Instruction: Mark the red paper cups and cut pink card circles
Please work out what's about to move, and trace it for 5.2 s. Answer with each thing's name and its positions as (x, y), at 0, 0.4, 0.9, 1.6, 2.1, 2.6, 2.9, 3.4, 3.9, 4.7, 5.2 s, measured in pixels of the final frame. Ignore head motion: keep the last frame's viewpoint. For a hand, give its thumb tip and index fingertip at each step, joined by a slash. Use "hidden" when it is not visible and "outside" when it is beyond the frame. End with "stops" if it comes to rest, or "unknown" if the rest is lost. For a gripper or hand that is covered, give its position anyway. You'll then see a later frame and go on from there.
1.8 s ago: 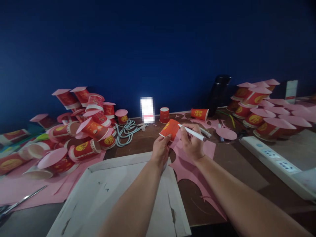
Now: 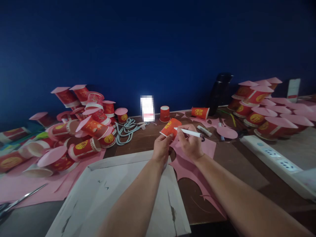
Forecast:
right hand: (179, 130)/(179, 129) (178, 131)/(178, 130) (179, 129)/(180, 128) (180, 129)/(181, 128) (179, 130)/(179, 129) (179, 129)/(180, 128) (180, 128)/(181, 127) (180, 129)/(181, 128) (184, 128)/(183, 124) stops

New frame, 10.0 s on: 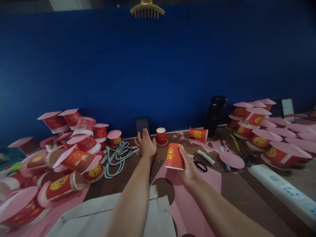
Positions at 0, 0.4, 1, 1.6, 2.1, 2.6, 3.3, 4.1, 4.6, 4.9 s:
red paper cup with gold print: (175, 157) (175, 156) (175, 156) (175, 152) (171, 150) (172, 150) (174, 150) (174, 150) (175, 151) (172, 149)
left hand: (153, 138)/(145, 129) (152, 138)/(145, 128) (153, 150)/(151, 146) (182, 165)/(181, 163) (166, 159)/(167, 159) (176, 163)/(175, 160) (165, 160)/(167, 159) (167, 160)/(168, 161) stops
right hand: (180, 149)/(175, 146) (181, 148)/(175, 147) (182, 147)/(173, 146) (185, 148)/(179, 146) (179, 151)/(178, 145) (180, 150)/(179, 145) (182, 150)/(177, 146) (180, 151)/(179, 144) (180, 151)/(180, 144) (184, 148)/(183, 145)

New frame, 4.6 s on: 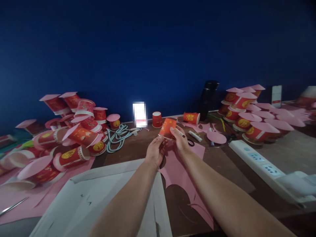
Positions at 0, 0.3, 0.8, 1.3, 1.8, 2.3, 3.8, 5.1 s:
red paper cup with gold print: (168, 128) (165, 127) (161, 124) (147, 126) (152, 132) (180, 127) (186, 149) (176, 158)
white marker pen: (180, 133) (181, 132) (178, 132) (178, 132) (176, 131) (202, 121) (202, 144) (185, 153)
left hand: (162, 136)/(162, 137) (162, 137)/(161, 138) (159, 135)/(158, 135) (145, 138)/(145, 138) (147, 140)/(147, 140) (168, 157)/(170, 153) (172, 167)/(174, 162) (160, 154)/(163, 150)
right hand: (172, 128)/(172, 124) (175, 126)/(175, 125) (175, 125)/(174, 125) (173, 127)/(172, 126) (170, 129)/(171, 125) (187, 120)/(192, 110) (185, 148)/(193, 131) (171, 161)/(174, 143)

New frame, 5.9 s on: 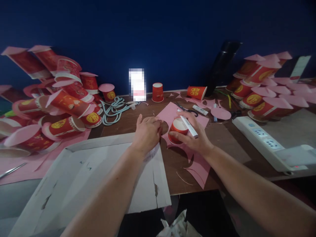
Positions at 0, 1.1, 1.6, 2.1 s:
white marker pen: (189, 126) (214, 113) (233, 107) (202, 153)
left hand: (161, 127)/(163, 124) (194, 131)/(191, 121) (189, 124)/(182, 130) unknown
right hand: (172, 134)/(177, 114) (205, 107)/(205, 101) (224, 101)/(212, 106) (200, 163)/(186, 159)

